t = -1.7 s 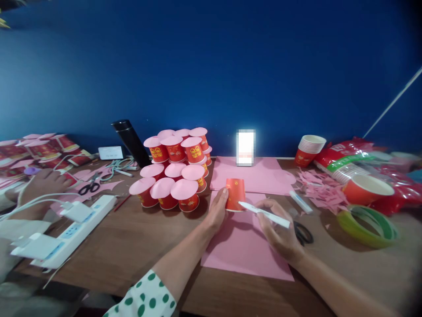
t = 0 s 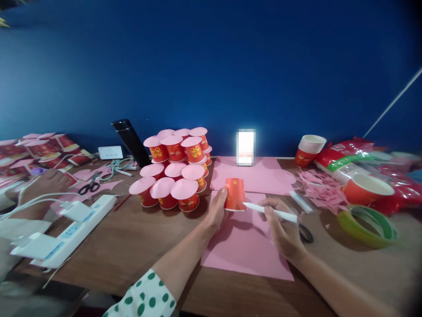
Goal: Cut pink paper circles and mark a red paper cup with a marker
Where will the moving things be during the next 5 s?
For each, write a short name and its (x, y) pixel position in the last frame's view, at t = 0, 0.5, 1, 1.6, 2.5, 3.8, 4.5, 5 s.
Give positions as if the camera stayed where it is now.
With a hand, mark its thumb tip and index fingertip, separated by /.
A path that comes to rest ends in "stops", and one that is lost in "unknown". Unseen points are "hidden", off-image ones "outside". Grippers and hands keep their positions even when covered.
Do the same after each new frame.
white marker: (270, 211) (268, 213) (265, 214) (264, 216) (270, 213) (280, 202) (274, 205) (274, 203)
left hand: (226, 187)/(231, 192) (226, 188)/(232, 191) (227, 187)/(231, 192) (227, 187)/(231, 192) (226, 187)/(231, 191) (229, 180)/(238, 182) (232, 181)/(240, 185) (231, 181)/(243, 185)
right hand: (266, 207)/(260, 209) (263, 209)/(257, 209) (261, 210)/(257, 212) (259, 212)/(254, 213) (265, 207)/(259, 212) (273, 202)/(269, 191) (270, 204)/(264, 199) (269, 202)/(264, 199)

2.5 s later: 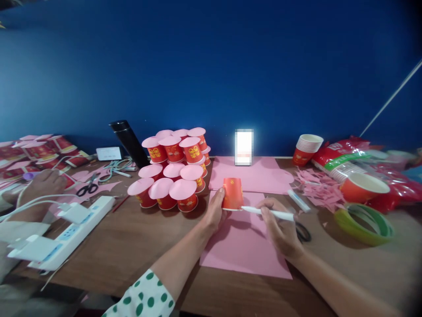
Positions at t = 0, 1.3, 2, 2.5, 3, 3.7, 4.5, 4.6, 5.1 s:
red paper cup: (233, 194) (238, 187) (238, 187) (239, 189) (239, 188) (240, 188) stops
white marker: (268, 212) (277, 201) (272, 204) (271, 203) (270, 203) (270, 201) (271, 203) (271, 203) (274, 204)
left hand: (224, 187)/(229, 191) (227, 180)/(237, 182) (230, 181)/(239, 185) (229, 181)/(241, 185) (230, 181)/(241, 186) (230, 180)/(238, 184) (236, 181)/(238, 182) stops
right hand: (263, 207)/(257, 212) (270, 201)/(266, 190) (268, 203)/(262, 199) (266, 201)/(261, 198) (265, 202)/(259, 199) (266, 200)/(260, 199) (266, 201)/(260, 199) (265, 201)/(260, 199) (269, 200)/(262, 202)

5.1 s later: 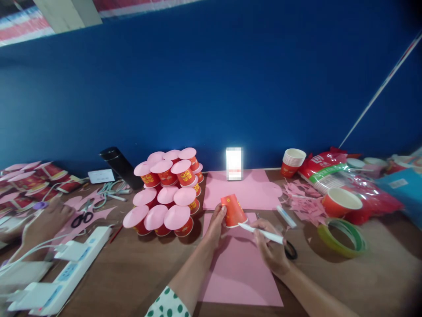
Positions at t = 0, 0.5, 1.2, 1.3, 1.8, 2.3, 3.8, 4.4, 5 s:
white marker: (261, 232) (266, 225) (263, 226) (264, 227) (263, 227) (260, 228) (262, 230) stops
right hand: (256, 228)/(251, 230) (261, 222)/(258, 225) (259, 222)/(257, 228) (260, 223)/(257, 228) (258, 225)/(255, 227) (256, 225)/(254, 226) (259, 226)/(255, 230) stops

